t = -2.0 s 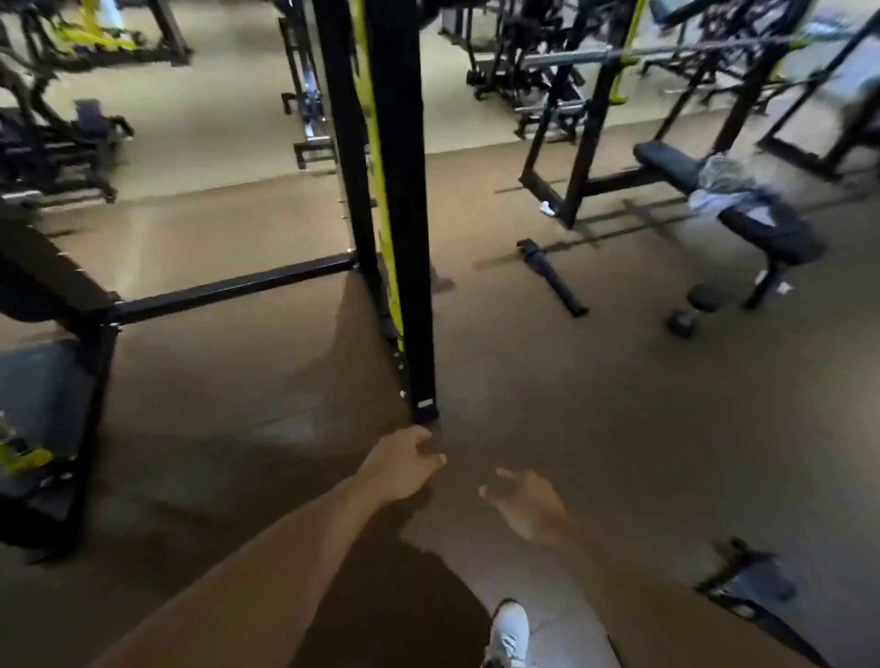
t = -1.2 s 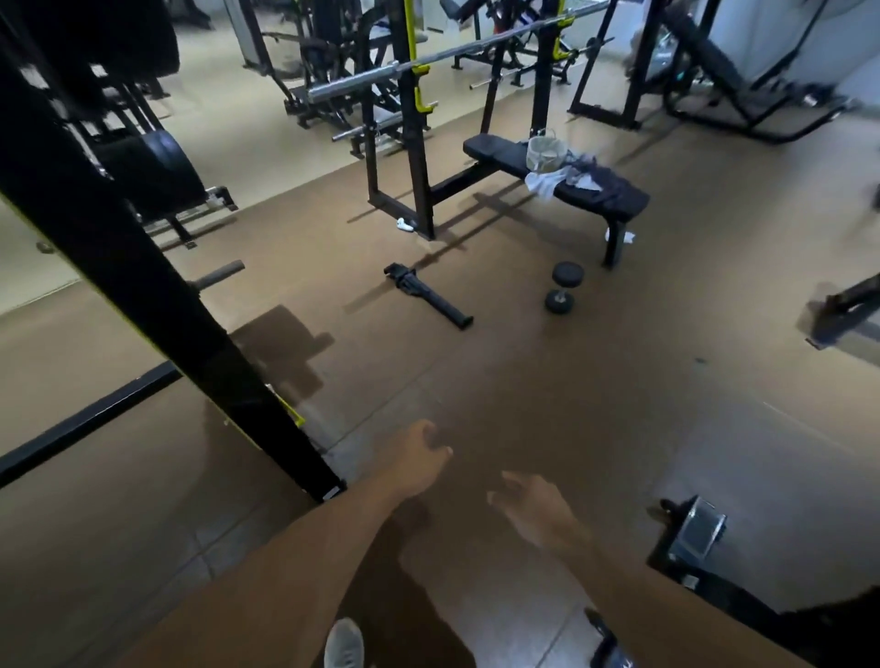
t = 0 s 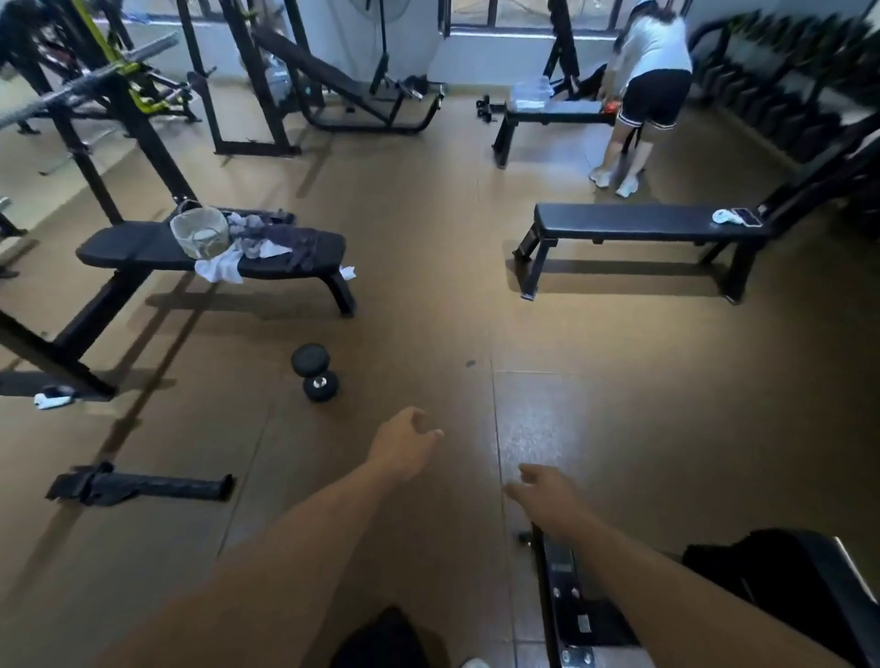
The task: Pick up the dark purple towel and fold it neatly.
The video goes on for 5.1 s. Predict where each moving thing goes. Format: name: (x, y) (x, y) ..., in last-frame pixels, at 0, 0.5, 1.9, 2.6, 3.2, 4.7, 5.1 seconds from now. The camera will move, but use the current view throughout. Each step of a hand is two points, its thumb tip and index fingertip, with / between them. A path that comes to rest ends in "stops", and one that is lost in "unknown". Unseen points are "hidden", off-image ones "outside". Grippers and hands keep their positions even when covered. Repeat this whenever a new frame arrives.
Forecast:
left hand: (440, 431)/(423, 419) (458, 320)/(447, 317) (413, 172)/(400, 185) (289, 163)/(285, 162) (231, 167)/(227, 170) (276, 243)/(275, 239) (272, 248)/(268, 242)
right hand: (505, 486)/(522, 465) (517, 354)/(531, 350) (449, 183)/(449, 189) (320, 164)/(328, 162) (261, 176)/(262, 166) (290, 241)/(290, 232) (291, 234)/(290, 234)

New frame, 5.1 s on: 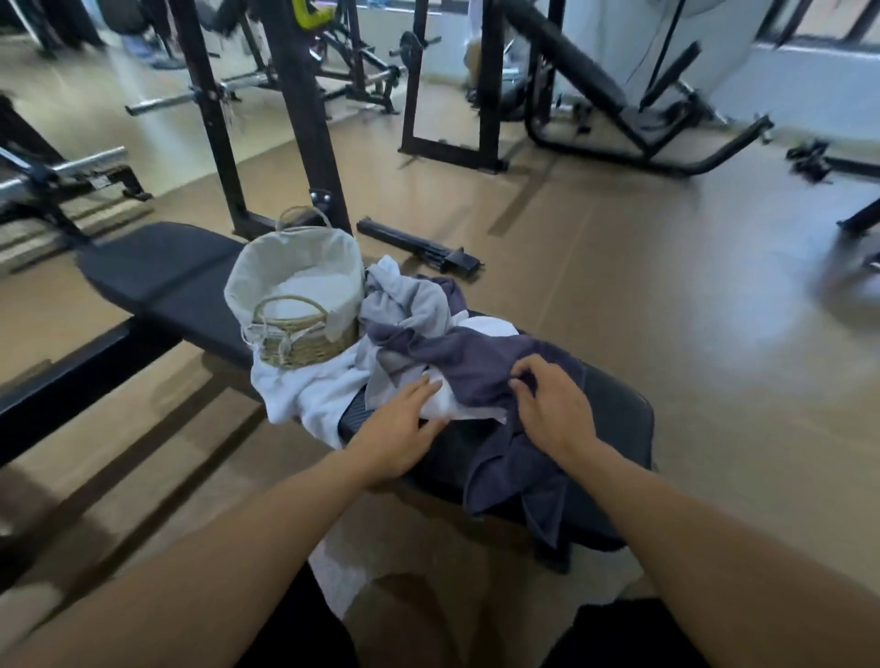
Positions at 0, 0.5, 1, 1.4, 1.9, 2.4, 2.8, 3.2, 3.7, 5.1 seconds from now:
dark purple towel: (506, 406) (496, 417) (489, 406) (495, 392) (499, 409) (509, 420) (479, 389) (511, 419) (492, 401) (479, 376)
left hand: (448, 412)/(440, 379) (451, 363)/(447, 333) (472, 317)/(462, 301) (477, 310)/(477, 321) (457, 289)/(464, 329) (502, 344)/(504, 348) (402, 266)/(407, 273) (482, 328)/(467, 345) (456, 310)/(451, 321) (485, 330)/(490, 324)
right hand: (517, 382)/(513, 379) (503, 362)/(509, 356) (514, 356)/(507, 350) (521, 351)/(525, 334) (500, 368)/(503, 365) (513, 355)/(512, 339) (516, 359)/(523, 358) (494, 343)/(502, 340) (502, 369)/(488, 343) (497, 341)/(513, 335)

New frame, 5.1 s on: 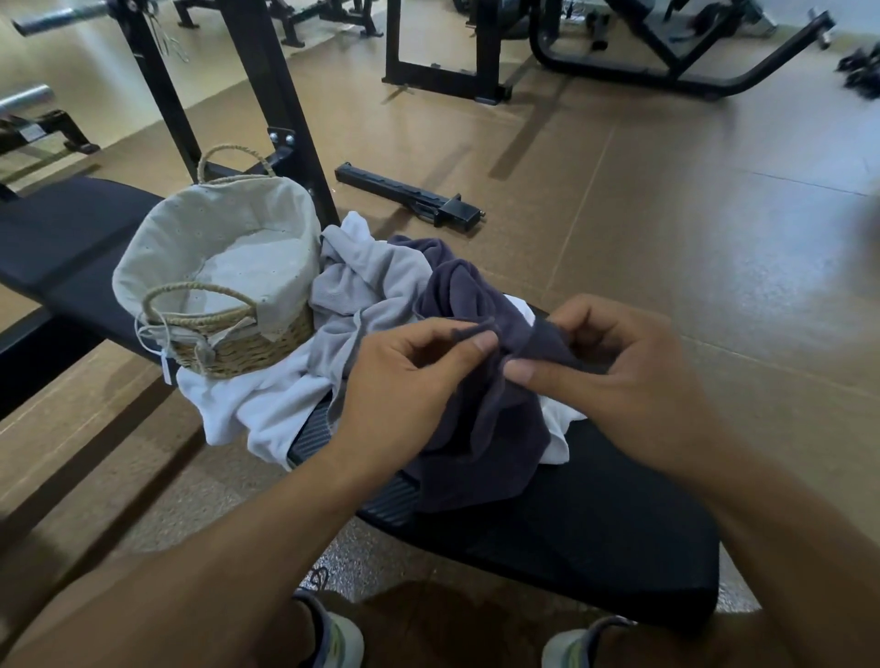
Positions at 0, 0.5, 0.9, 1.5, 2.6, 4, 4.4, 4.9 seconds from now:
dark purple towel: (478, 406) (493, 411) (494, 403) (478, 462) (427, 393) (493, 423) (473, 441) (490, 464)
left hand: (486, 338)/(494, 331) (510, 364)/(520, 366) (508, 356)/(526, 353) (449, 463)/(449, 484) (247, 248)/(278, 260) (362, 277)/(377, 280) (424, 291)/(443, 311) (454, 306)/(465, 318)
right hand: (508, 374)/(537, 364) (495, 395)/(512, 381) (520, 354)/(512, 352) (551, 397)/(478, 369) (612, 268)/(602, 257) (608, 289)/(626, 301) (496, 339)/(505, 341) (452, 343)/(455, 279)

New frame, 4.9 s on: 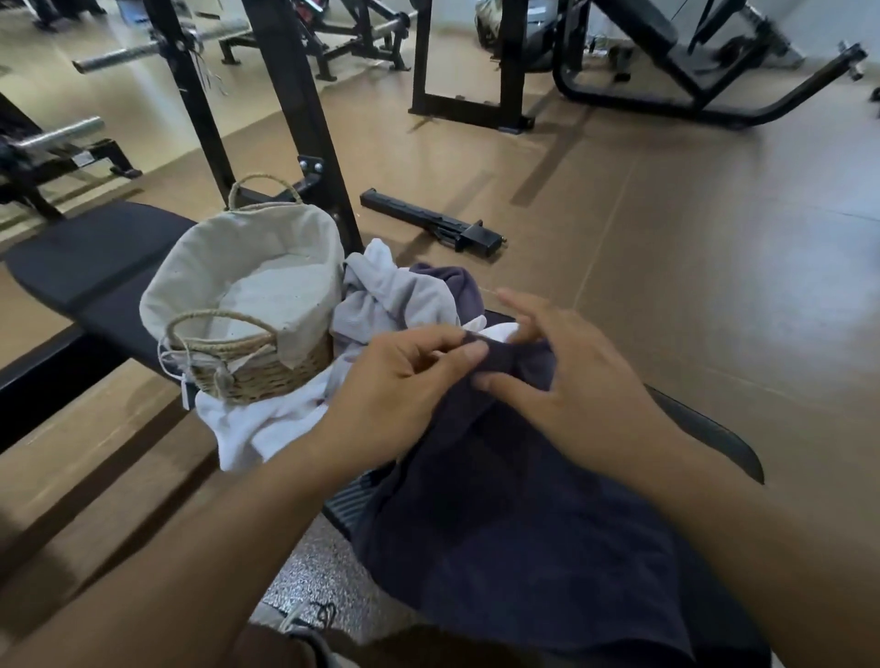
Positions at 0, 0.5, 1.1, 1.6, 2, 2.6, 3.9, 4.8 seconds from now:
dark purple towel: (516, 516) (546, 459) (511, 480) (518, 496) (524, 490) (524, 494) (522, 480) (499, 426)
left hand: (480, 343)/(490, 355) (409, 430)/(409, 426) (465, 383)/(465, 374) (457, 385)/(460, 393) (470, 400)/(479, 389) (464, 394)/(482, 391) (440, 356)/(445, 369) (344, 291)/(357, 304)
right hand: (476, 382)/(481, 314) (651, 283)/(644, 289) (491, 378)/(489, 361) (483, 415)/(495, 399) (492, 390)/(481, 386) (485, 393)/(492, 389) (488, 386)/(492, 396) (609, 341)/(606, 344)

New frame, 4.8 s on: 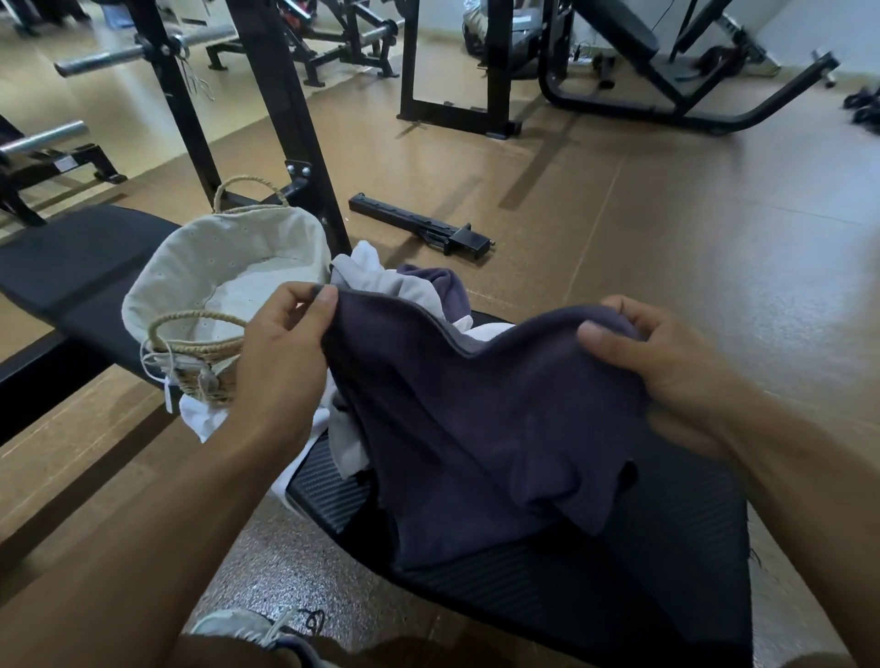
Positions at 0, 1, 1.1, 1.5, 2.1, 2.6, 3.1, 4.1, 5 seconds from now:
dark purple towel: (481, 420) (477, 453) (474, 460) (470, 455) (466, 462) (464, 460) (465, 467) (482, 426) (459, 462)
left hand: (328, 290)/(341, 302) (466, 368)/(472, 372) (475, 374)/(482, 373) (467, 372)/(470, 361) (472, 382)/(464, 369) (466, 374)/(459, 377) (474, 382)/(468, 373) (347, 311)/(343, 313) (440, 355)/(432, 363)
right hand: (586, 334)/(585, 338) (494, 362)/(504, 355) (482, 374)/(487, 356) (473, 388)/(488, 365) (474, 395)/(470, 364) (488, 389)/(494, 363) (465, 408)/(485, 373) (621, 332)/(618, 320) (505, 427)/(522, 409)

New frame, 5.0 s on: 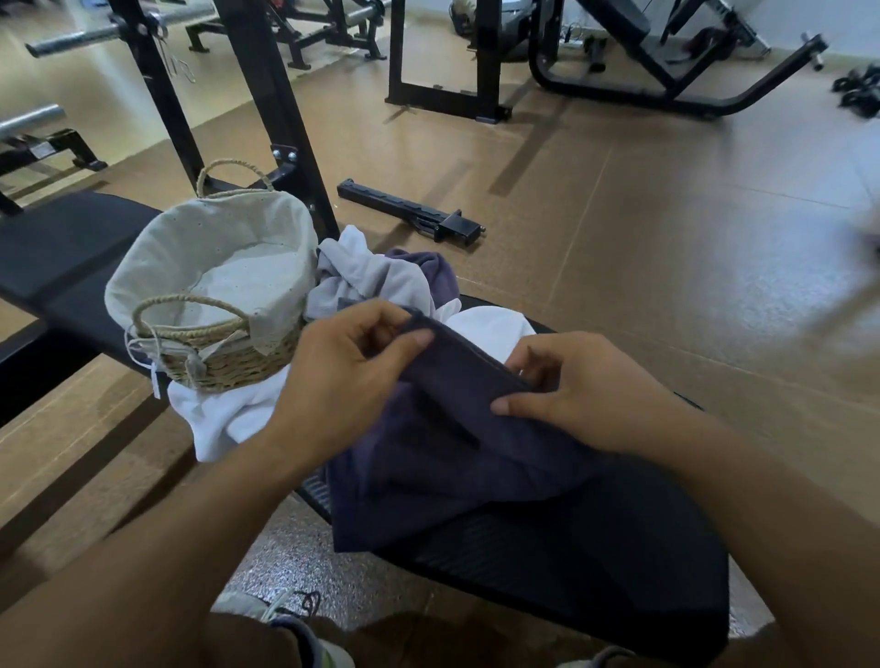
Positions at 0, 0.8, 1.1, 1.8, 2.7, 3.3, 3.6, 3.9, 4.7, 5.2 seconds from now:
dark purple towel: (447, 441) (453, 400) (451, 401) (469, 439) (466, 440) (452, 481) (465, 470) (468, 471) (495, 465) (517, 371)
left hand: (427, 336)/(419, 344) (337, 303)/(321, 320) (365, 286)/(358, 318) (475, 370)/(473, 365) (437, 355)/(446, 332) (407, 456)/(408, 420) (426, 331)/(399, 345) (430, 325)/(423, 324) (501, 441)/(493, 438) (417, 349)/(406, 356)
right hand: (492, 406)/(508, 388) (579, 312)/(603, 372) (529, 320)/(563, 358) (485, 360)/(479, 360) (495, 357)/(508, 363) (533, 333)/(552, 325) (528, 327)/(530, 323) (492, 355)/(508, 338) (525, 312)/(560, 308) (625, 302)/(646, 303)

